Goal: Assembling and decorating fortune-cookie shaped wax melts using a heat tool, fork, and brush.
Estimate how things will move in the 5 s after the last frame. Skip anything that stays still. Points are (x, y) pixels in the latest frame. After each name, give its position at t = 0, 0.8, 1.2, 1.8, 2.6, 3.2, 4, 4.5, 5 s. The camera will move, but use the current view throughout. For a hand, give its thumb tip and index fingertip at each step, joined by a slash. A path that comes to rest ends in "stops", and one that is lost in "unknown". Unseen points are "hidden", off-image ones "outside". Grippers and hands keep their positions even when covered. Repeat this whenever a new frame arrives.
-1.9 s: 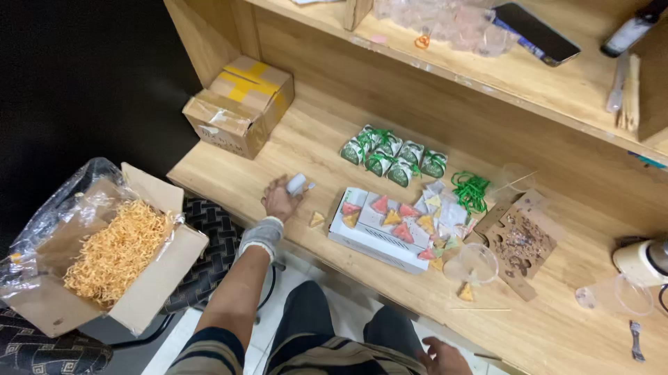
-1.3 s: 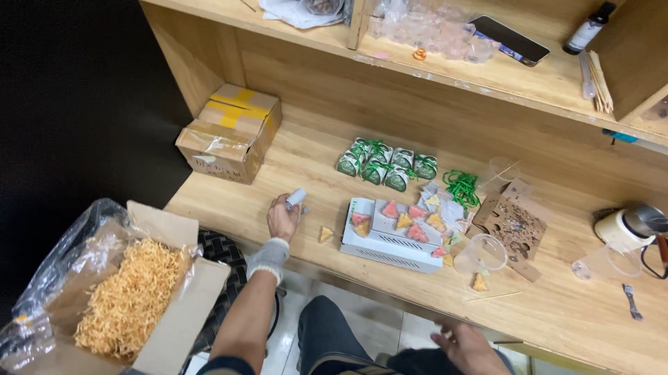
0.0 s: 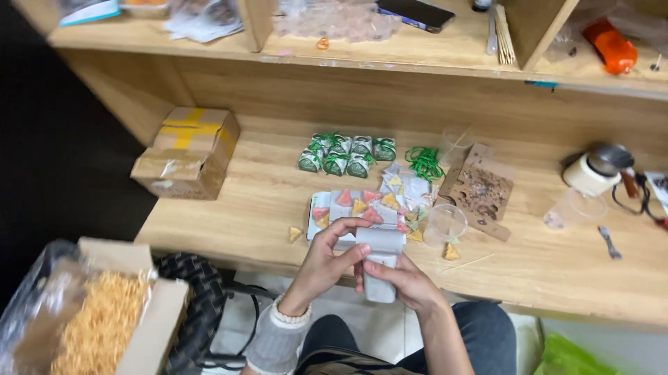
grey and white handheld blower tool: (380, 256) (389, 232) (386, 227) (375, 222) (382, 218) (372, 216) (394, 219) (443, 245) (443, 245)
left hand: (365, 246)/(368, 226) (345, 188)/(346, 183) (342, 199)/(344, 191) (347, 200)/(347, 187) (350, 209)/(343, 184) (342, 220)/(337, 198) (338, 223)/(334, 203) (332, 227)/(327, 207) (333, 228)/(330, 211)
right hand: (368, 265)/(358, 259) (371, 232)/(385, 227) (367, 228)/(376, 240) (361, 228)/(375, 227) (370, 225)/(383, 220) (360, 226)/(376, 221) (376, 227)/(380, 223) (451, 260)/(435, 250) (451, 261)/(436, 252)

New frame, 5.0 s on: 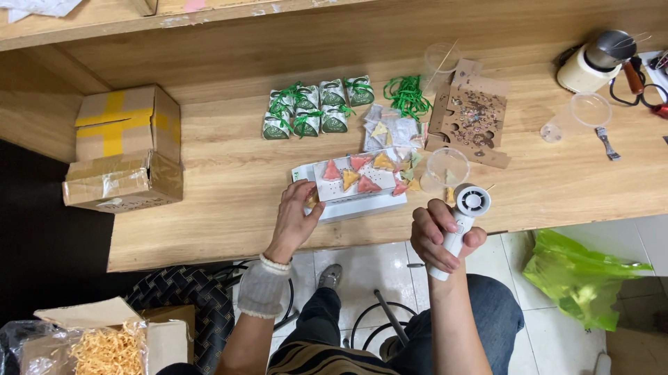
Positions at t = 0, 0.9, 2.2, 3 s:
grey and white handheld blower tool: (461, 221) (383, 185) (344, 178) (344, 176)
left hand: (321, 203)/(313, 184) (348, 196)/(326, 152) (348, 205)/(327, 159) (341, 209)/(324, 155)
right hand: (474, 241)/(454, 230) (372, 204)/(382, 196) (344, 199)/(347, 180) (331, 191)/(344, 185)

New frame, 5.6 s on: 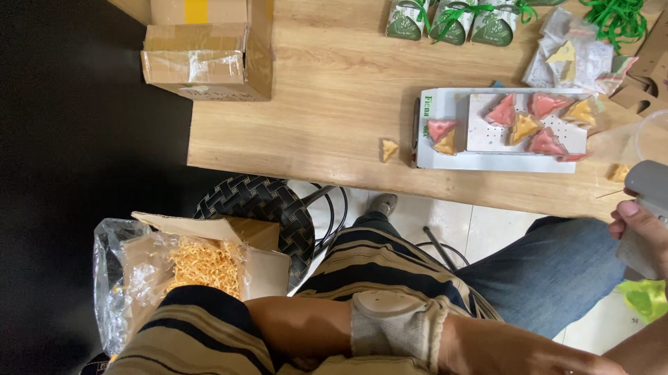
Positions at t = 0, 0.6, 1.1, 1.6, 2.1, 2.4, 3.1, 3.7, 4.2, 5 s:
grey and white handheld blower tool: (647, 208) (639, 205) (626, 212) (612, 193) (613, 182) (636, 172) (511, 139) (524, 150) (539, 140) (511, 152)
right hand: (620, 204)/(621, 215) (617, 204)/(616, 214) (597, 217)/(594, 224) (575, 199)/(579, 201) (575, 200)/(580, 192) (589, 189)/(600, 165) (489, 159)/(503, 132) (498, 160)/(514, 156) (507, 150)/(518, 149) (498, 166)/(513, 147)

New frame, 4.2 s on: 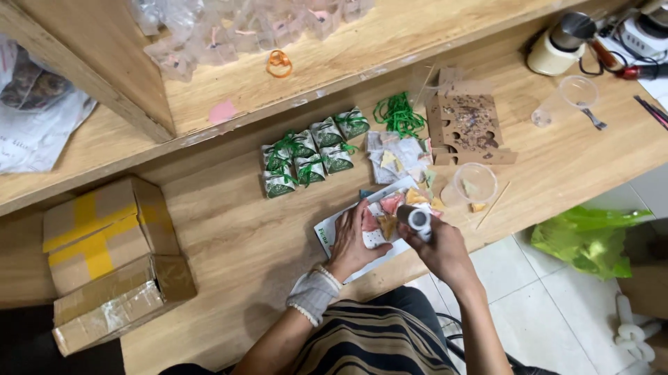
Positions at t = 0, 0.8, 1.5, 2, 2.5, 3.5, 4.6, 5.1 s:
grey and white handheld blower tool: (415, 220) (403, 240) (429, 226) (426, 231) (424, 239) (448, 235) (437, 233) (417, 253)
right hand: (401, 237)/(409, 230) (402, 254)/(403, 235) (415, 246)/(421, 239) (416, 249)/(424, 242) (417, 254)/(421, 241) (430, 256)/(437, 247) (425, 255)/(430, 238) (413, 271)/(417, 251)

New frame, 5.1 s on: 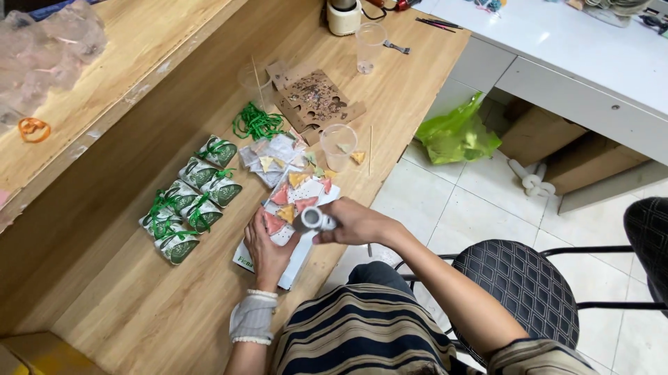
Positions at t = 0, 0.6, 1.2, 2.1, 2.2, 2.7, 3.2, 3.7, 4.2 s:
grey and white handheld blower tool: (313, 220) (312, 211) (304, 186) (301, 206) (299, 211) (297, 215) (304, 212) (310, 204) (322, 189)
right hand: (317, 237)/(313, 219) (314, 230)/(314, 214) (299, 212)/(303, 198) (300, 225)/(299, 210) (299, 229)/(299, 214) (300, 231)/(295, 215) (305, 229)/(304, 214) (312, 220)/(314, 207) (323, 208)/(329, 195)

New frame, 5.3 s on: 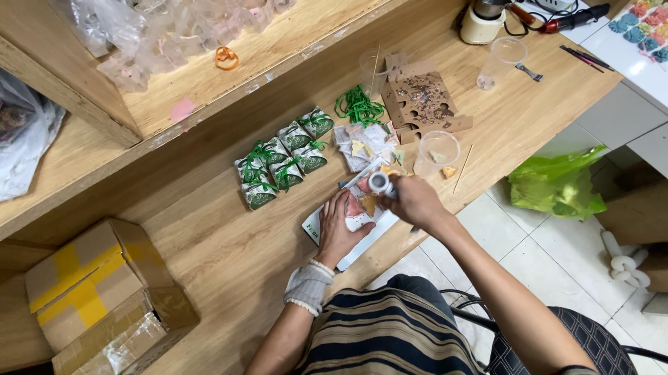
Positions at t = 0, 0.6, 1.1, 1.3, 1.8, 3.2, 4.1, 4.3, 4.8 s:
grey and white handheld blower tool: (381, 184) (410, 189) (420, 204) (426, 201) (434, 194) (514, 168) (427, 171) (431, 174) (413, 174)
pink triangular wax melt: (363, 184) (363, 184) (371, 176) (362, 175) (354, 174) (460, 120) (386, 147) (381, 153) (378, 165)
left hand: (373, 225)/(346, 191) (363, 201)/(342, 174) (367, 186)/(364, 175) (354, 182)/(354, 177) (340, 173)/(345, 168) (456, 138)/(462, 123) (366, 134)/(386, 129) (363, 138)/(383, 133) (361, 151)/(381, 147)
right hand: (377, 205)/(384, 193) (405, 208)/(411, 195) (413, 220)/(423, 219) (417, 216)/(425, 215) (425, 207)/(431, 209) (494, 175)/(495, 177) (418, 184)/(425, 168) (423, 187)/(424, 169) (413, 192)/(413, 175)

